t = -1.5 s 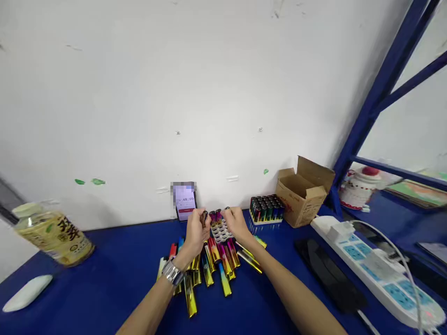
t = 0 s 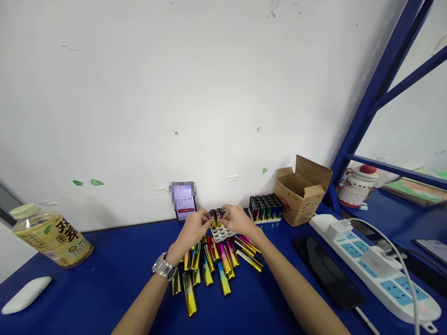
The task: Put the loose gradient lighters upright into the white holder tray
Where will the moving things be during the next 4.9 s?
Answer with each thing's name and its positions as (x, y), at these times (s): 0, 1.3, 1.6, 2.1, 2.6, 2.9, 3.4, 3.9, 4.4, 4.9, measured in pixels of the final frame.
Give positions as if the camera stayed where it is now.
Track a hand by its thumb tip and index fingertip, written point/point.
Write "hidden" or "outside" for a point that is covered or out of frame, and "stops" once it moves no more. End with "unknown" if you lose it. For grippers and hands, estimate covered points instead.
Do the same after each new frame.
red-gold gradient lighter: hidden hidden (213, 238) (207, 215) (210, 217) (207, 221) (205, 218) (207, 214) (216, 218) (215, 217)
pink-gold gradient lighter: (223, 256) (224, 258) (229, 235) (228, 207) (234, 204) (234, 204) (233, 206) (230, 209) (224, 216) (224, 217)
left hand: (214, 219)/(211, 221) (214, 242)/(207, 242) (215, 238)/(207, 240) (207, 203)/(209, 209) (210, 201)/(218, 214) (209, 207)/(212, 223) (208, 205)/(209, 220) (207, 202)/(214, 216) (216, 208)/(220, 211) (217, 211)/(216, 217)
right hand: (222, 221)/(218, 212) (229, 258)/(235, 249) (225, 235)/(237, 230) (225, 207)/(225, 206) (224, 202)/(234, 214) (226, 204)/(234, 214) (226, 205)/(233, 215) (230, 195)/(223, 211) (221, 208)/(224, 211) (222, 213)/(223, 215)

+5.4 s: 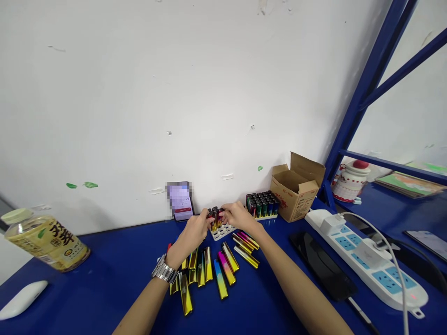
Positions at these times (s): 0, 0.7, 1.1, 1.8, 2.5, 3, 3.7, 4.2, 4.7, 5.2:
green-gold gradient lighter: hidden hidden hidden (199, 212) (197, 216) (199, 214) (212, 220) stops
silver-gold gradient lighter: (230, 256) (230, 256) (229, 257) (227, 202) (229, 203) (230, 205) (223, 206) (223, 215) (222, 219) (221, 219)
left hand: (214, 218)/(208, 222) (203, 238)/(197, 241) (204, 233)/(199, 240) (201, 198)/(204, 216) (198, 205)/(198, 220) (202, 202)/(203, 220) (219, 214)/(214, 220) (219, 220)/(210, 225) (212, 227)/(206, 228) (204, 233)/(200, 231)
right hand: (221, 212)/(224, 220) (225, 256)/(235, 249) (226, 261)/(235, 255) (224, 200)/(226, 200) (219, 201)/(232, 215) (219, 208)/(233, 215) (222, 198)/(224, 208) (215, 220)/(222, 217) (219, 207)/(225, 213) (236, 249)/(236, 237)

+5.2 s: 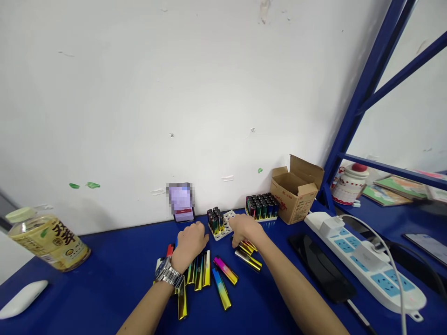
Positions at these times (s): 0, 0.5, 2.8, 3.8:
blue-gold gradient lighter: hidden (195, 219) (206, 207) (215, 226)
silver-gold gradient lighter: (244, 248) (220, 229) (232, 206) (225, 223)
left hand: (204, 234)/(200, 232) (200, 223)/(194, 230) (213, 205)/(210, 213) (221, 227)/(211, 228)
right hand: (236, 251)/(235, 239) (217, 222)/(217, 226) (232, 193)/(228, 210) (223, 220)/(225, 222)

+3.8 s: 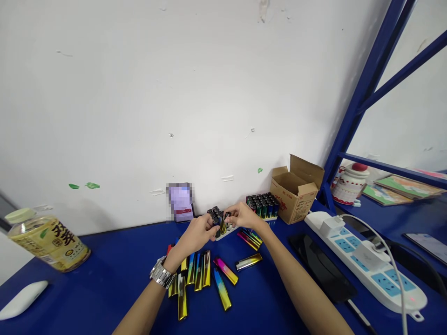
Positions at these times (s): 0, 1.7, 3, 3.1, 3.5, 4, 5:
silver-gold gradient lighter: (225, 223) (216, 222) (216, 222) (216, 222) (216, 222) hidden hidden
magenta-gold gradient lighter: (248, 241) (243, 243) (230, 208) (230, 208) (232, 207) (230, 208) (227, 217)
right hand: (223, 220)/(225, 222) (240, 249)/(239, 241) (216, 207)/(232, 216) (218, 206)/(232, 216) (224, 208)/(233, 215) (217, 205)/(232, 216) (219, 214)/(226, 224)

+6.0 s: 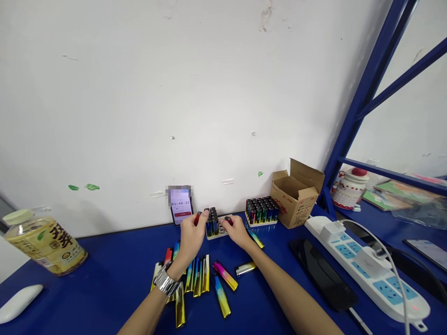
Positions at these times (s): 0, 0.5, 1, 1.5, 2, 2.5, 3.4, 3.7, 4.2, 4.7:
red-orange gradient lighter: (198, 219) (203, 217) (209, 215) (207, 213) (206, 219) (207, 230) (219, 216) stops
magenta-gold gradient lighter: (229, 221) (231, 218) (227, 212) (228, 212) (224, 210) (225, 216) (205, 247) (208, 249) (221, 256) (228, 219)
right hand: (219, 218)/(226, 229) (220, 216)/(223, 223) (216, 213)/(216, 215) (222, 212)/(218, 211) (222, 212)/(220, 210) (224, 222)/(224, 207) (234, 249)/(231, 232) (233, 251)/(229, 235) (226, 247)/(221, 245) (229, 210)/(229, 212)

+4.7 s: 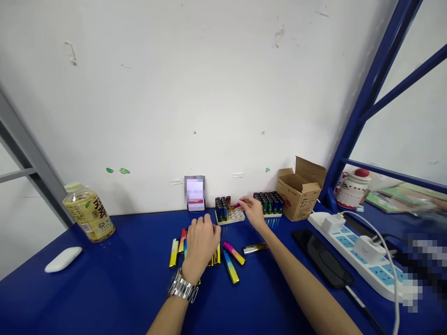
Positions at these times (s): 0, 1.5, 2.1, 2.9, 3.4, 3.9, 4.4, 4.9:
chrome-gold gradient lighter: (255, 248) (240, 229) (239, 229) (238, 234) (238, 234) (238, 234) (238, 234) (235, 236)
left hand: (211, 225)/(211, 226) (219, 216)/(220, 219) (215, 220)/(214, 229) (218, 220)/(221, 223) (213, 231)/(211, 230) (219, 217)/(216, 214) (216, 220)/(211, 231) (214, 221)/(212, 230)
right hand: (238, 198)/(237, 201) (244, 234)/(239, 232) (243, 233)/(238, 232) (240, 216)/(240, 215) (234, 205)/(234, 203) (236, 212)/(235, 203) (236, 218)/(234, 217) (231, 238)/(232, 234)

